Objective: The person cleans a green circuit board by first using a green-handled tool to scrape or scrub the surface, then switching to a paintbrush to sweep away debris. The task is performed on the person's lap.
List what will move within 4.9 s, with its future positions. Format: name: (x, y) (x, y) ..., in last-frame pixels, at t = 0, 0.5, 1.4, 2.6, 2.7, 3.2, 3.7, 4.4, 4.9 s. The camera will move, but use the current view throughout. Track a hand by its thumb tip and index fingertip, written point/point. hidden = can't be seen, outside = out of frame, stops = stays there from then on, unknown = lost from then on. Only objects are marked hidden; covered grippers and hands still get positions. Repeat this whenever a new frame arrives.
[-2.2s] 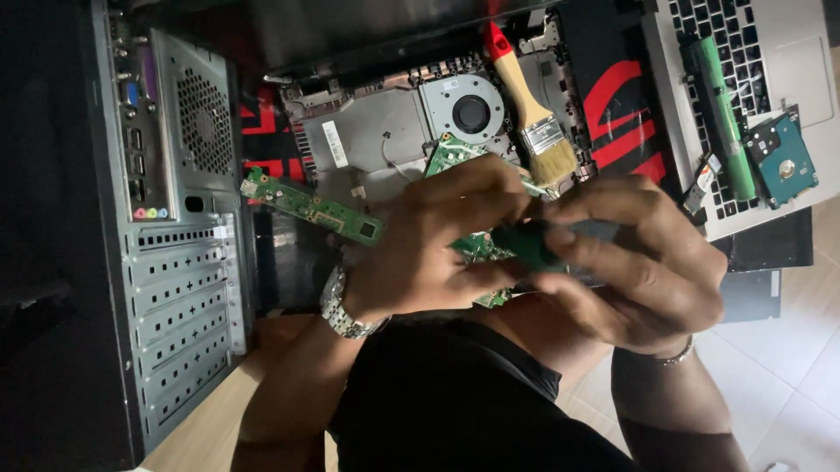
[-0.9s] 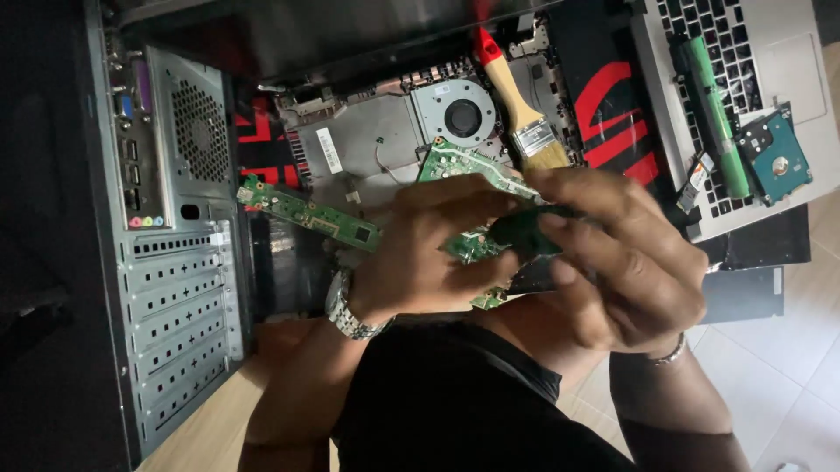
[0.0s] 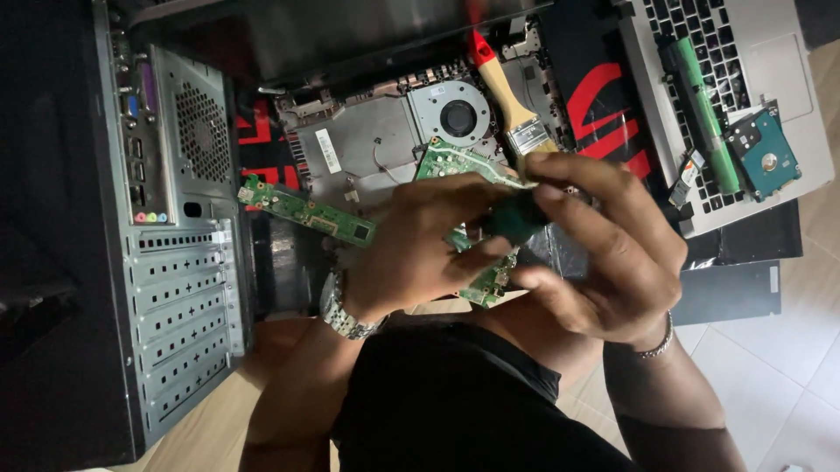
green-handled screwdriver: (517, 218) (508, 232) (524, 238) (473, 221) (459, 225) (436, 239) (390, 221) (362, 186) (398, 178)
left hand: (515, 241)/(518, 207) (535, 233)/(499, 227) (545, 263)/(505, 238) (516, 248)/(479, 220) (515, 253)/(470, 231) (505, 268)/(468, 239) (450, 224)/(416, 215) (412, 209)/(393, 184) (425, 210)/(391, 189)
right hand: (516, 276)/(543, 197) (507, 304)/(564, 214) (537, 262)/(537, 224) (521, 253)/(527, 228) (509, 262)/(508, 231) (505, 274)/(505, 259) (626, 224)/(629, 219) (622, 239)/(618, 240) (516, 263)/(519, 248)

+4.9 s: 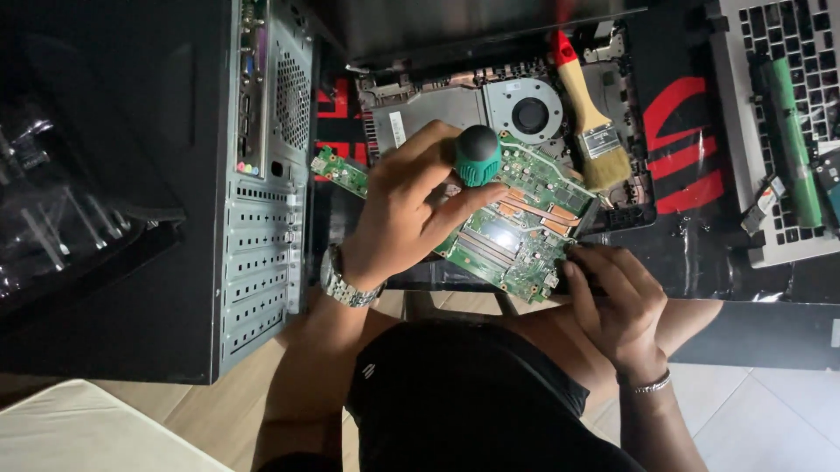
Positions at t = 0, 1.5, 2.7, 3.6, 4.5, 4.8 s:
green-handled screwdriver: (478, 160) (514, 173) (522, 178) (530, 173) (532, 171) (529, 177)
left hand: (499, 194)/(469, 171) (526, 206)/(514, 179) (542, 207)/(524, 172) (533, 200)/(524, 168) (554, 198)/(524, 172) (544, 201)/(524, 166)
right hand: (570, 265)/(575, 250) (532, 198)/(518, 141) (507, 198)/(531, 158) (518, 209)/(545, 139) (546, 196)/(537, 151) (512, 207)/(538, 138)

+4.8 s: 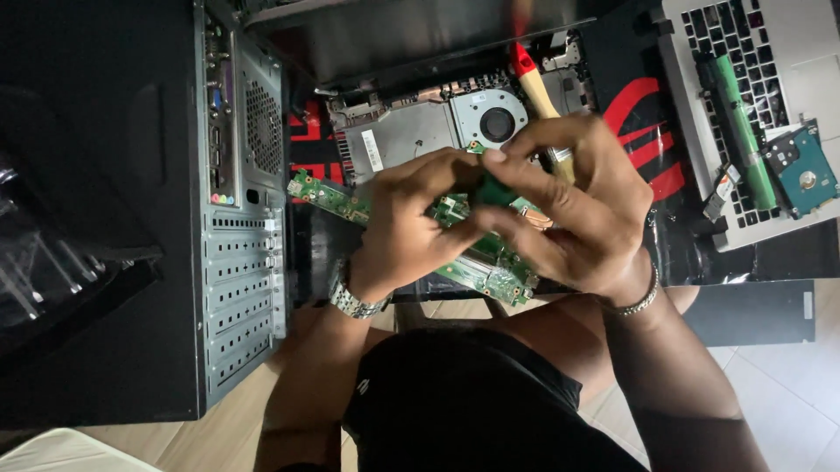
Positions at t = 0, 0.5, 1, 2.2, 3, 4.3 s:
green-handled screwdriver: (493, 189) (500, 185) (501, 201) (478, 183) (463, 172) (470, 137)
left hand: (510, 210)/(489, 178) (506, 214)/(498, 173) (510, 224)/(504, 197) (508, 218)/(486, 191) (499, 199)/(483, 171) (494, 165)/(483, 140)
right hand: (479, 219)/(496, 153) (495, 199)/(509, 152) (511, 215)/(496, 172) (500, 250)/(503, 224) (672, 226)/(671, 222) (679, 240)/(671, 230)

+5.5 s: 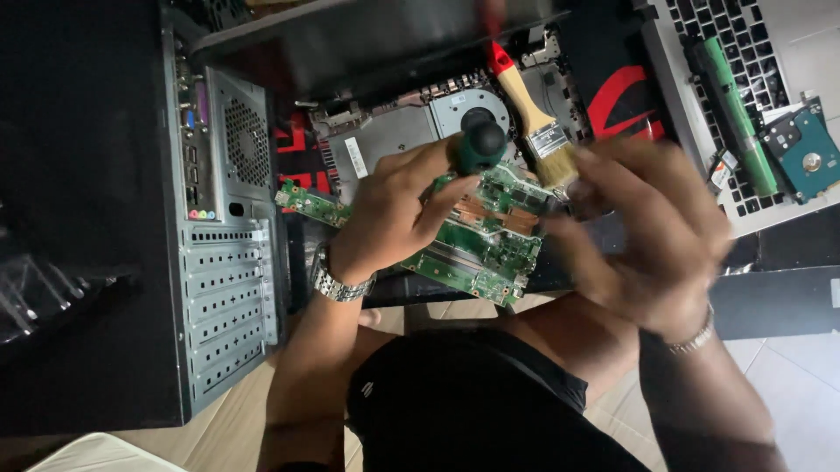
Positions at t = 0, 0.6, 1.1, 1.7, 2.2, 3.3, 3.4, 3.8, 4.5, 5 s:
green-handled screwdriver: (479, 148) (451, 142) (452, 138) (454, 127) (456, 103) (470, 97) (482, 92) (474, 101) (460, 107) (400, 113)
left hand: (473, 185)/(479, 148) (475, 178)/(456, 159) (471, 175)/(462, 162) (477, 174)/(456, 162) (480, 174)/(461, 142) (484, 179)/(461, 145) (481, 170)/(472, 143) (483, 180)/(470, 149) (479, 169)/(458, 147) (446, 165)/(428, 141)
right hand: (553, 215)/(580, 159) (451, 179)/(455, 101) (475, 154)/(454, 103) (471, 151)/(456, 117) (479, 140)/(458, 104) (478, 152)/(487, 100) (506, 140)/(489, 97) (473, 162)/(485, 101) (503, 178)/(501, 76) (462, 201)/(465, 178)

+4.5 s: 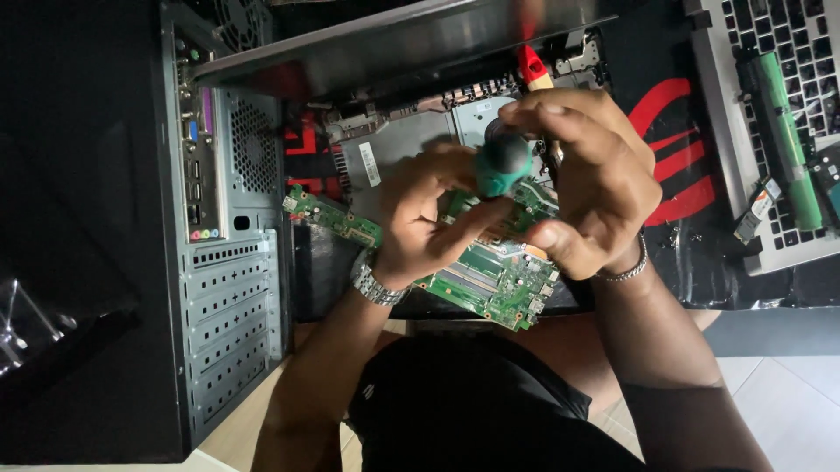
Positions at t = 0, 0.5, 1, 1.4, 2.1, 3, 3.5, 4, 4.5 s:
green-handled screwdriver: (503, 163) (435, 149) (416, 168) (465, 301) (655, 455) (790, 274) (786, 240) stops
left hand: (506, 202)/(485, 177) (472, 198)/(454, 170) (462, 217)/(446, 181) (506, 313)/(492, 279) (609, 418)/(626, 401) outside outside (503, 338)/(482, 278) (494, 325)/(474, 278)
right hand: (538, 228)/(547, 115) (485, 232)/(489, 207) (513, 263)/(509, 255) (683, 273)/(685, 270) (720, 319)/(702, 309) (770, 266)/(789, 255) (778, 239)/(797, 228) (523, 255)/(524, 245) (519, 237)/(526, 236)

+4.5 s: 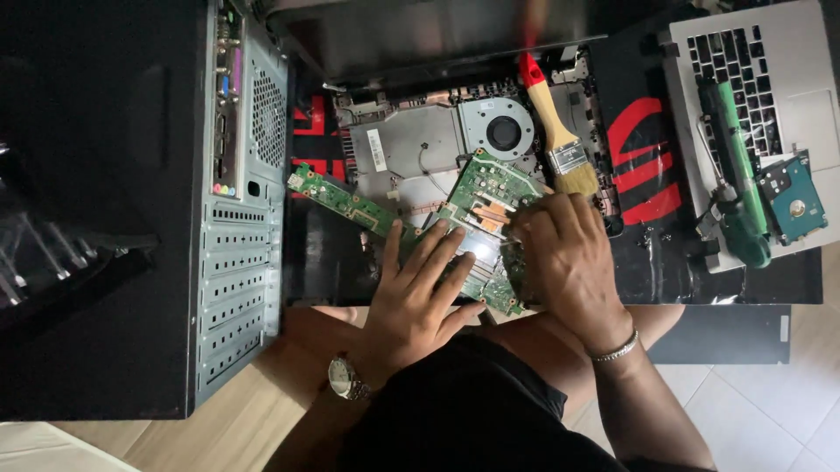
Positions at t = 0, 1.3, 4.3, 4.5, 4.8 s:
green circuit board: (478, 237) (508, 249) stops
copper heatsink: (504, 220) (488, 326) (506, 329) (496, 337) (503, 335)
paintbrush with red-tipped wooden handle: (556, 131) (556, 131) (646, 314) (635, 357) (642, 310)
left hand: (494, 305)/(477, 259) (482, 421)/(481, 265) (489, 433)/(508, 268) (481, 435)/(503, 262) (487, 452)/(507, 266)
right hand: (519, 224)/(524, 225) (559, 299)/(547, 308) (579, 314)/(573, 284) (629, 384)/(620, 343) (592, 329)/(560, 309)

